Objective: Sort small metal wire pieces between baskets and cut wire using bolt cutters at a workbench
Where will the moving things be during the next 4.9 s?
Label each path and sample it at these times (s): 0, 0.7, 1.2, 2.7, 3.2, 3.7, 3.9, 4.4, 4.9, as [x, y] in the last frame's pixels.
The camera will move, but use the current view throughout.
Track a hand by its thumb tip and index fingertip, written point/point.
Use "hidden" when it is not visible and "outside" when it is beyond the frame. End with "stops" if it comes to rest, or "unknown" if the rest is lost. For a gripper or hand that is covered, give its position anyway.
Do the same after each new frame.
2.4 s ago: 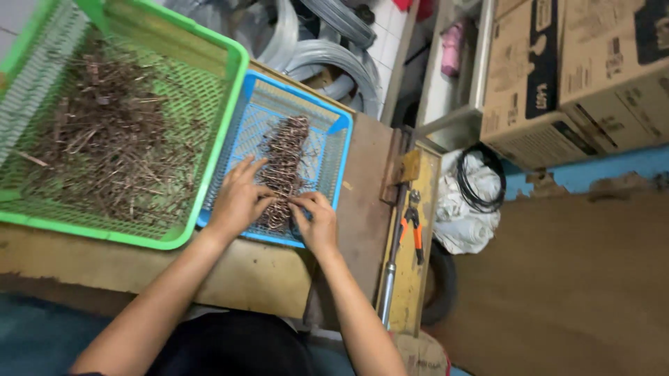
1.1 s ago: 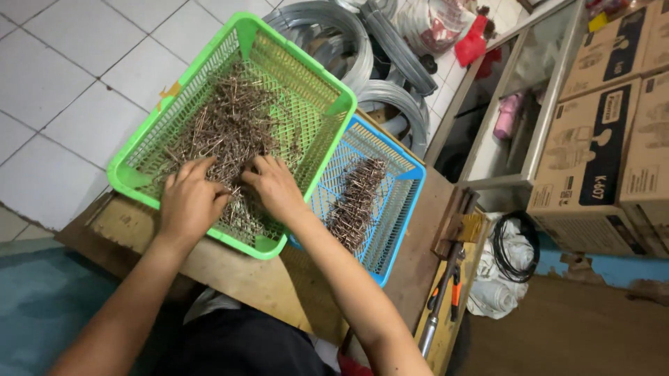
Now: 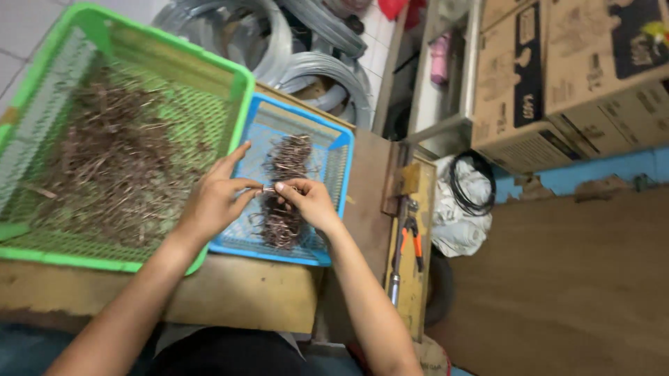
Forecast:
small copper wire piece: [269, 189] [392, 193] [390, 189] [401, 193] stops
left hand: [257, 192]/[262, 187] [379, 193]/[381, 190] [377, 187]/[377, 183] [399, 190]/[401, 190] [399, 192]/[402, 193] [402, 191]/[402, 190] stops
right hand: [279, 186]/[277, 186] [398, 246]/[409, 248] [394, 269]/[402, 275] [401, 271]/[410, 275] [402, 261]/[391, 265] [419, 241]/[378, 261] [415, 243]/[382, 272] [413, 241]/[390, 272] [409, 241]/[384, 273]

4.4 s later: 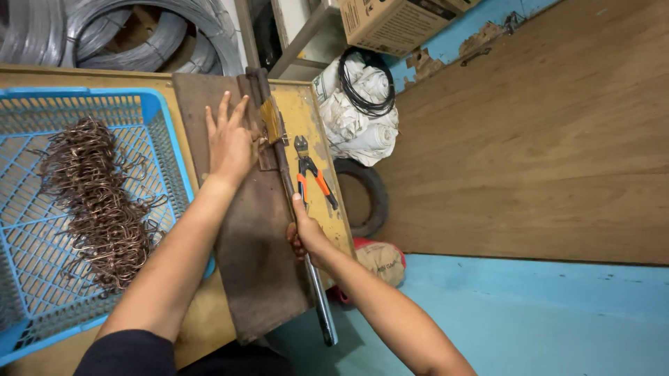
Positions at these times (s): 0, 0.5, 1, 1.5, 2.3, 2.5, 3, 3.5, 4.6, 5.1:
long metal lever of wire bender: [294, 211] [291, 209] [291, 207] [289, 208] [289, 209] [290, 209] [291, 210] [289, 210] [312, 221] [294, 213]
small copper wire piece: [262, 140] [265, 141] [265, 142] [264, 143] [263, 142] [263, 143] [263, 142] [262, 142] [270, 152] [261, 172]
left hand: [262, 141]/[261, 138] [262, 138]/[258, 135] [260, 136]/[260, 136] [254, 133]/[258, 135] [255, 145]/[259, 136] [252, 148]/[258, 139] [256, 147]/[260, 138] [260, 144]/[262, 140] [261, 155]/[260, 151] [248, 175]/[246, 169]
right hand: [295, 195]/[286, 239] [291, 197]/[280, 243] [290, 197]/[280, 245] [290, 199]/[281, 243] [290, 200]/[281, 244] [291, 199]/[280, 244] [290, 200]/[280, 244] [284, 217]/[298, 220] [302, 209]/[314, 209] [290, 220]/[299, 219]

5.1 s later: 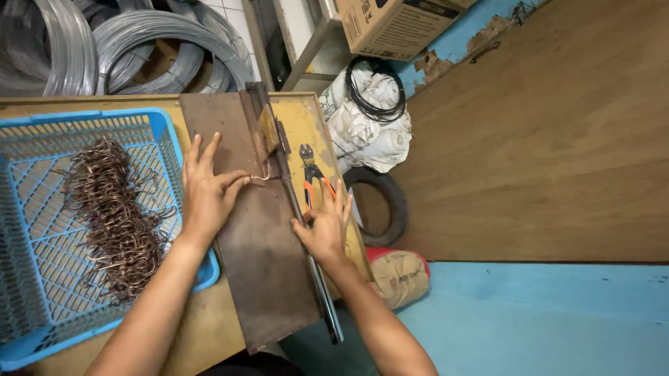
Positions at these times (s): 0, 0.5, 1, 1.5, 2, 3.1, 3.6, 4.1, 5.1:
small copper wire piece: [261, 176] [237, 191] [112, 205] [92, 200] hidden hidden hidden hidden hidden
small copper wire piece: hidden hidden hidden hidden hidden outside outside outside [244, 146]
left hand: [248, 179]/[246, 174] [223, 197]/[221, 191] [100, 209]/[94, 202] [83, 204]/[75, 196] outside outside outside outside [228, 155]/[228, 151]
right hand: [293, 223]/[303, 221] [277, 209]/[289, 191] [123, 208]/[113, 196] [108, 196]/[101, 184] outside outside outside outside [293, 222]/[303, 224]

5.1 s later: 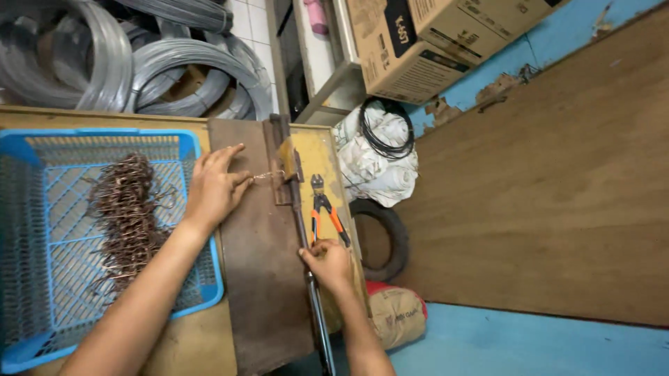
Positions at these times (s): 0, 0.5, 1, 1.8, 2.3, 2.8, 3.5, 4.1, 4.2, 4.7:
small copper wire piece: [267, 175] [268, 173] [274, 175] [278, 175] stops
left hand: [250, 182]/[251, 178] [252, 180]/[252, 176] [266, 180]/[266, 177] [279, 175]/[279, 172] [282, 167]/[284, 169] [285, 176]/[284, 171] [283, 168]/[281, 160] [285, 165]/[282, 167] [283, 167]/[280, 166] [282, 169]/[278, 152]
right hand: [303, 251]/[312, 254] [304, 264]/[315, 267] [314, 260]/[323, 262] [304, 263]/[314, 266] [314, 227]/[280, 264] [309, 226]/[306, 266] [303, 229]/[292, 270] stops

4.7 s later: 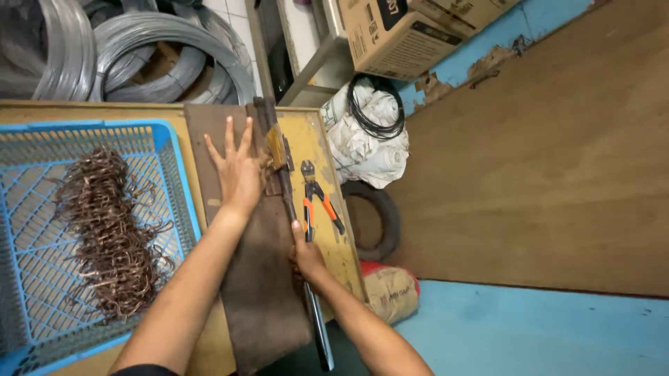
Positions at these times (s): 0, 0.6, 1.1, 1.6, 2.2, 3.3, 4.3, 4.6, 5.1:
long metal lever of wire bender: [296, 235] [296, 236] [295, 237] [297, 241] [318, 242] [297, 244] stops
small copper wire piece: [268, 164] [269, 164] [268, 165] [267, 165] [268, 170] [200, 227] [106, 257] [107, 259] hidden
left hand: [268, 158]/[262, 139] [272, 157]/[268, 151] [272, 155]/[267, 146] [267, 156]/[265, 162] [267, 173]/[268, 169] [193, 232]/[192, 228] [95, 263]/[90, 255] [94, 268]/[90, 261] [81, 281]/[81, 271]
right hand: [292, 224]/[287, 261] [294, 223]/[288, 264] [294, 225]/[290, 264] [293, 253]/[308, 256] [310, 242]/[323, 242] [293, 254]/[304, 255] [123, 261]/[117, 256] stops

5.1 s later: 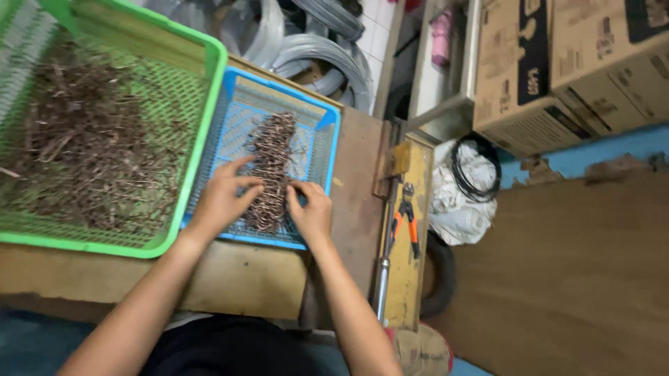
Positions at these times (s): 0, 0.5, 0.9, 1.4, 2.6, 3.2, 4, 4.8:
long metal lever of wire bender: [387, 242] [387, 242] [387, 242] [387, 242] [388, 242] [401, 241] [405, 244] [399, 241]
small copper wire piece: hidden hidden hidden [166, 140] [376, 164] [377, 166] [378, 168] [390, 173]
left hand: [261, 190]/[265, 183] [117, 189]/[117, 176] [118, 205]/[99, 168] [113, 167]/[100, 146] [373, 165]/[372, 162] [371, 163]/[367, 162] [373, 167]/[367, 162] [390, 171]/[387, 170]
right hand: [290, 188]/[289, 185] [155, 179]/[154, 168] [129, 174]/[130, 175] [172, 126]/[179, 110] [382, 242]/[390, 248] [397, 249]/[402, 253] [401, 250]/[406, 254] [394, 251]/[400, 253]

